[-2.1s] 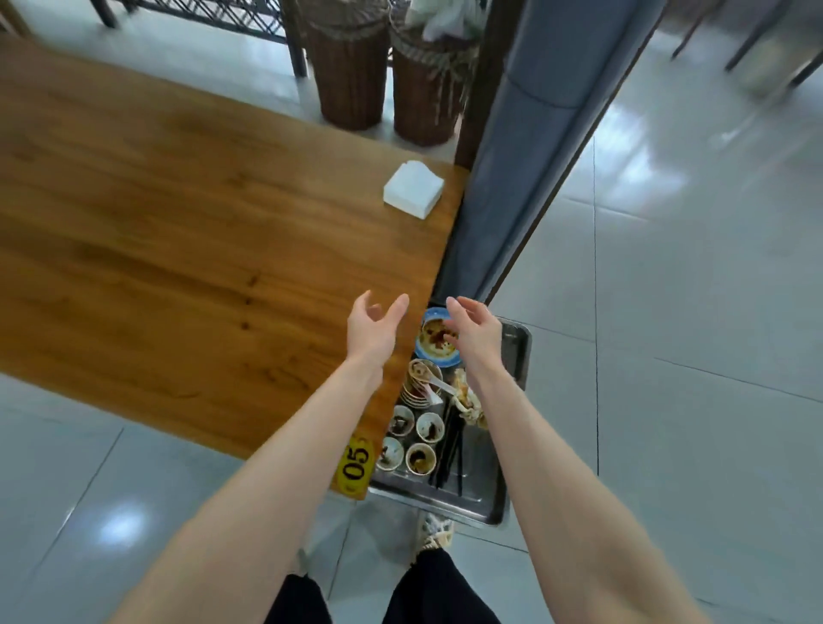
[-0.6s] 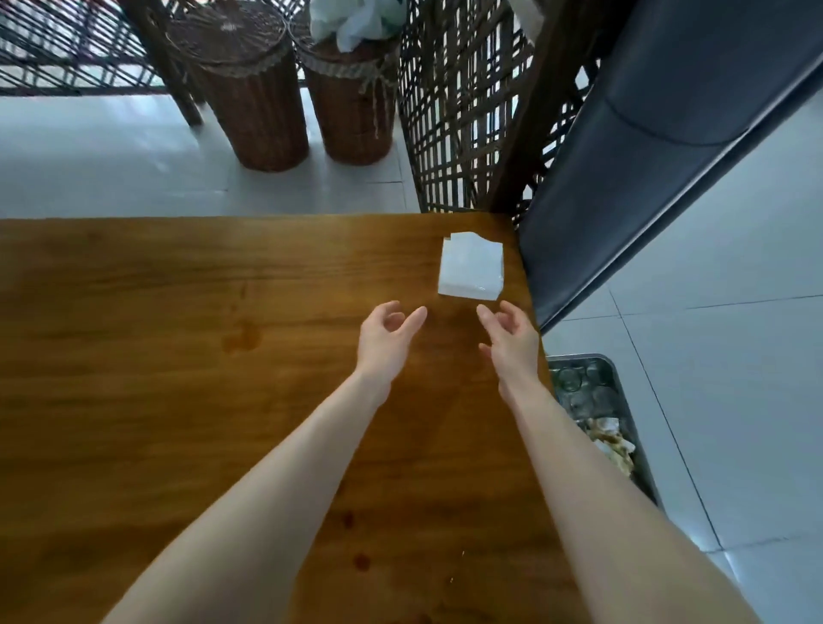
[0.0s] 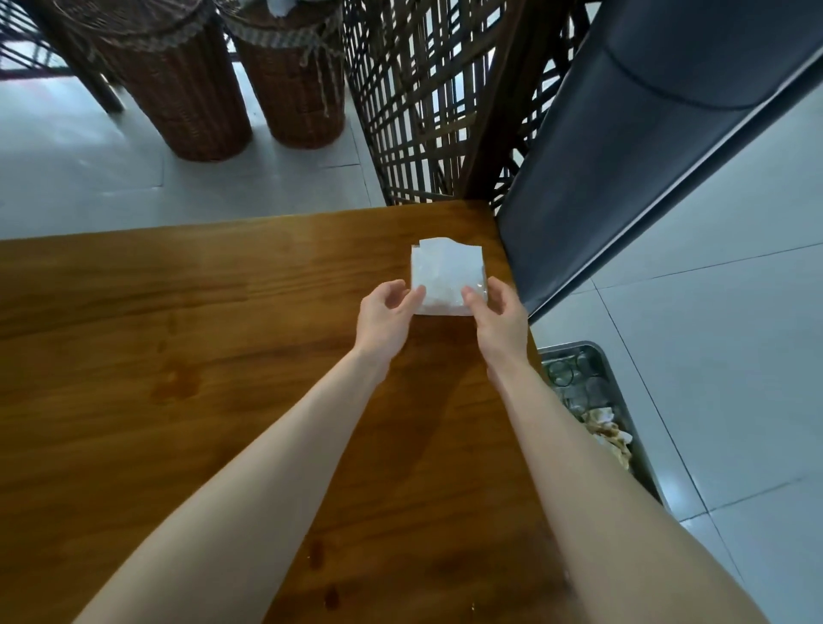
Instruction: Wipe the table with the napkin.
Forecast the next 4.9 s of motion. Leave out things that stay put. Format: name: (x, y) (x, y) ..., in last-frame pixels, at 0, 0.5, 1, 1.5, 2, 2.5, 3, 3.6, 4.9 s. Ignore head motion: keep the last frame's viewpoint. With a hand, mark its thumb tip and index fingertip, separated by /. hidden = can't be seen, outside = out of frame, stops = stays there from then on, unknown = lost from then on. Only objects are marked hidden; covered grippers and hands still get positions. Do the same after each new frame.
white plastic napkin pack: (447, 278) (428, 358) (432, 367) (425, 355) stops
white paper napkin: hidden hidden (420, 334) (386, 263) (345, 485) outside (333, 611) outside outside
left hand: (421, 283)/(401, 277) (402, 327)/(371, 323) (412, 314)/(408, 318) (338, 227)/(340, 233) (323, 461)/(327, 462) outside/(266, 590) outside outside outside
right hand: (467, 282)/(489, 270) (418, 365)/(468, 330) (415, 367)/(466, 334) (406, 378)/(464, 335) (364, 505)/(387, 455) outside/(390, 612) (327, 614)/(339, 567) outside/(356, 615) outside

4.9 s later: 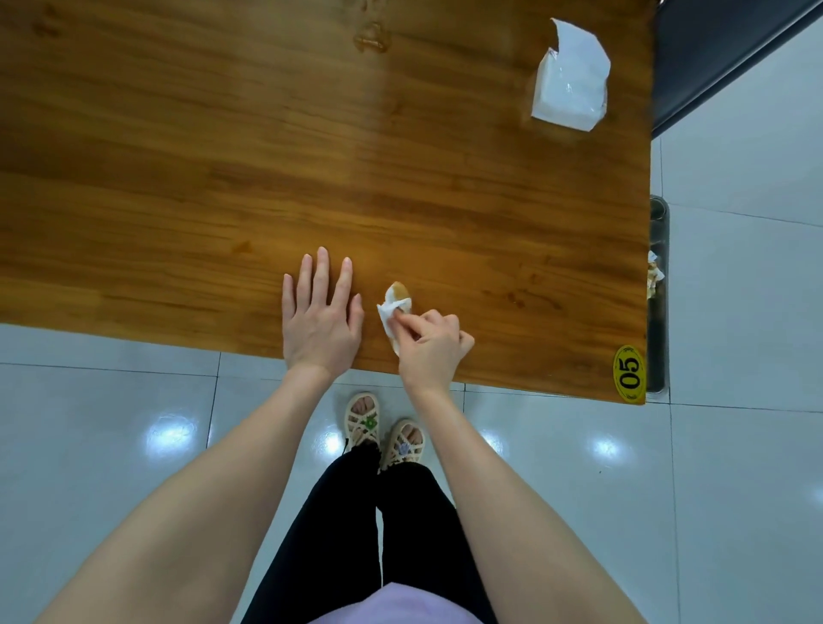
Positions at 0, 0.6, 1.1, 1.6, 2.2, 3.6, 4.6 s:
white paper napkin: (393, 310) (516, 307) (550, 282) (543, 251) (493, 217) (465, 172) (418, 100)
left hand: (357, 295)/(341, 260) (428, 294)/(415, 257) (427, 296)/(413, 260) (419, 246)/(406, 213) (410, 223)/(396, 189) (389, 197)/(379, 171) (324, 131)/(308, 102)
right hand: (394, 311)/(394, 311) (522, 305)/(523, 302) (557, 282)/(559, 279) (545, 242)/(549, 243) (489, 203)/(491, 207) (465, 160)/(467, 164) (416, 87)/(421, 97)

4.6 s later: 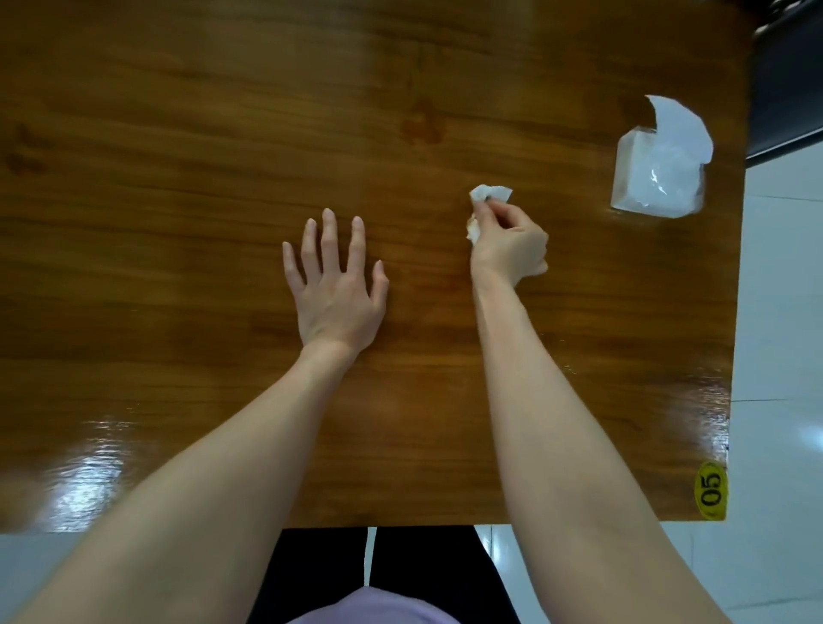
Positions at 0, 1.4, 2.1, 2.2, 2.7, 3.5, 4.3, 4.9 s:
white paper napkin: (484, 206) (396, 113) (426, 111) (442, 96) (422, 44) (456, 77) (423, 232) (426, 260)
left hand: (378, 262)/(353, 220) (344, 159)/(312, 115) (334, 153)/(308, 112) (336, 136)/(307, 95) (344, 96)/(314, 52) (345, 98)/(315, 56) (346, 257)/(320, 215) (346, 270)/(319, 227)
right hand: (482, 195)/(485, 199) (392, 104)/(393, 104) (428, 101)/(432, 101) (441, 84)/(446, 86) (419, 35)/(420, 36) (461, 64)/(462, 68) (428, 227)/(432, 223) (426, 259)/(427, 255)

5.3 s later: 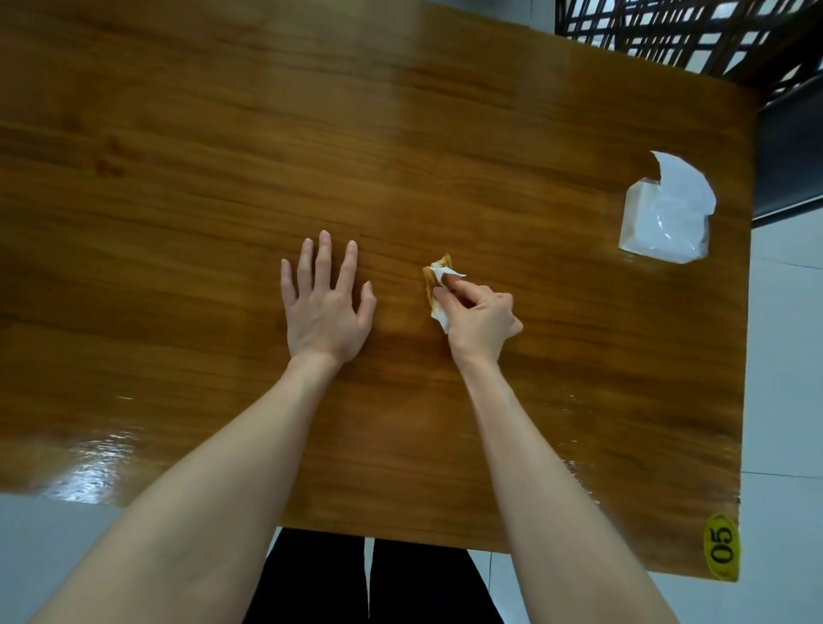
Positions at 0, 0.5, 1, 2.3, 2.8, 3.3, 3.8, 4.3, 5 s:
white paper napkin: (440, 284) (373, 341) (301, 395) (218, 360) (231, 367) (131, 364) outside (15, 331) outside
left hand: (366, 281)/(345, 243) (284, 336)/(278, 294) (206, 400)/(204, 350) (82, 389)/(72, 337) (86, 388)/(73, 337) (38, 393)/(50, 343) outside outside outside
right hand: (443, 280)/(451, 272) (374, 337)/(384, 329) (299, 395)/(311, 383) (213, 361)/(229, 345) (229, 366)/(245, 353) (127, 361)/(144, 351) outside/(6, 318) (7, 325)/(39, 299) outside

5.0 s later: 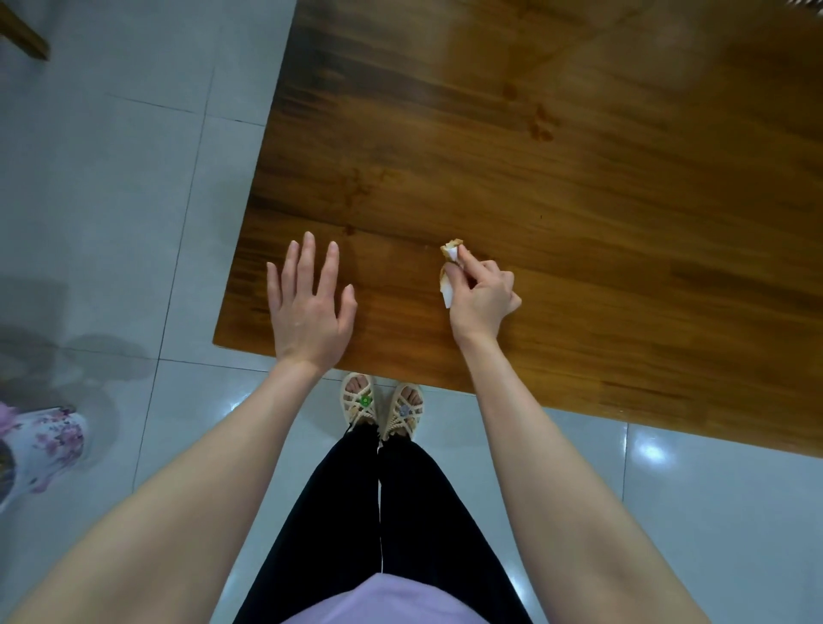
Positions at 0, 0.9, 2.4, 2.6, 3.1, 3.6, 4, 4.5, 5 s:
white paper napkin: (449, 264) (329, 221) (333, 144) (334, 145) (329, 126) (322, 139) (343, 107) (336, 133) (377, 206)
left hand: (351, 282)/(329, 242) (326, 274)/(302, 234) (324, 232)/(291, 193) (323, 234)/(290, 194) (322, 232)/(291, 195) (316, 242)/(276, 206) (313, 252)/(269, 221) (313, 252)/(270, 223) (318, 287)/(276, 251)
right hand: (452, 259)/(459, 242) (329, 213)/(332, 206) (327, 135)/(337, 125) (331, 136)/(338, 124) (328, 116)/(335, 105) (318, 133)/(323, 119) (339, 98)/(349, 89) (335, 120)/(345, 109) (378, 202)/(386, 186)

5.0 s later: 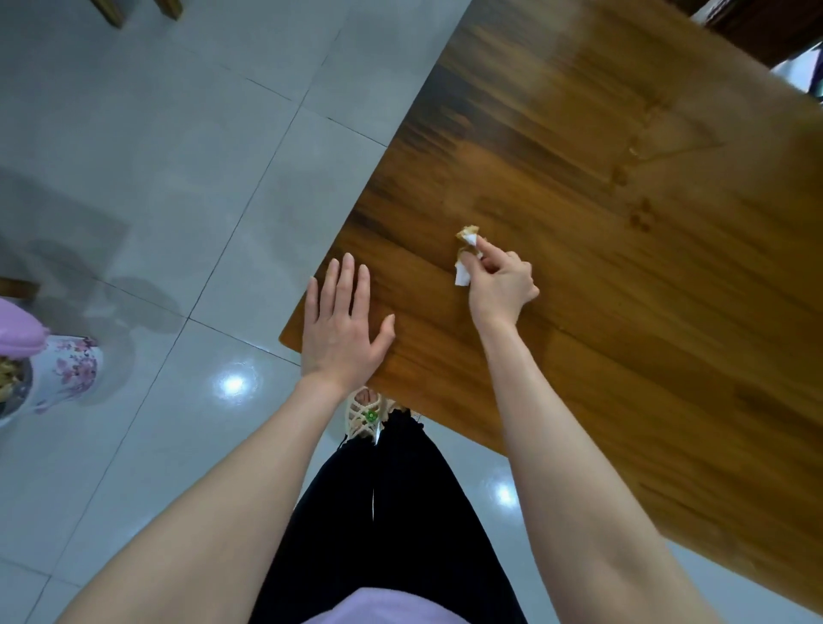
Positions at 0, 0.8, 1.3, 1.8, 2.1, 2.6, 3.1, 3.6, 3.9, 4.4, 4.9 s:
white paper napkin: (465, 250) (447, 336) (525, 362) (593, 324) (581, 284) (630, 242) (647, 206) (654, 188) (586, 166) (602, 140) (621, 117)
left hand: (391, 313)/(360, 266) (383, 312)/(363, 267) (426, 326)/(418, 280) (489, 310)/(481, 270) (539, 265)/(531, 225) (572, 220)/(558, 179) (568, 221)/(554, 180) (571, 221)/(554, 182) (568, 221)/(552, 183) (570, 147)/(553, 108) (577, 136)/(559, 97)
right hand: (470, 247)/(479, 234) (450, 336)/(462, 320) (528, 362)/(543, 353) (602, 324)/(613, 318) (589, 285)/(600, 274) (640, 241)/(649, 234) (658, 205)/(664, 195) (667, 186)/(672, 178) (596, 162)/(596, 151) (611, 135)/(614, 125) (635, 110)/(637, 102)

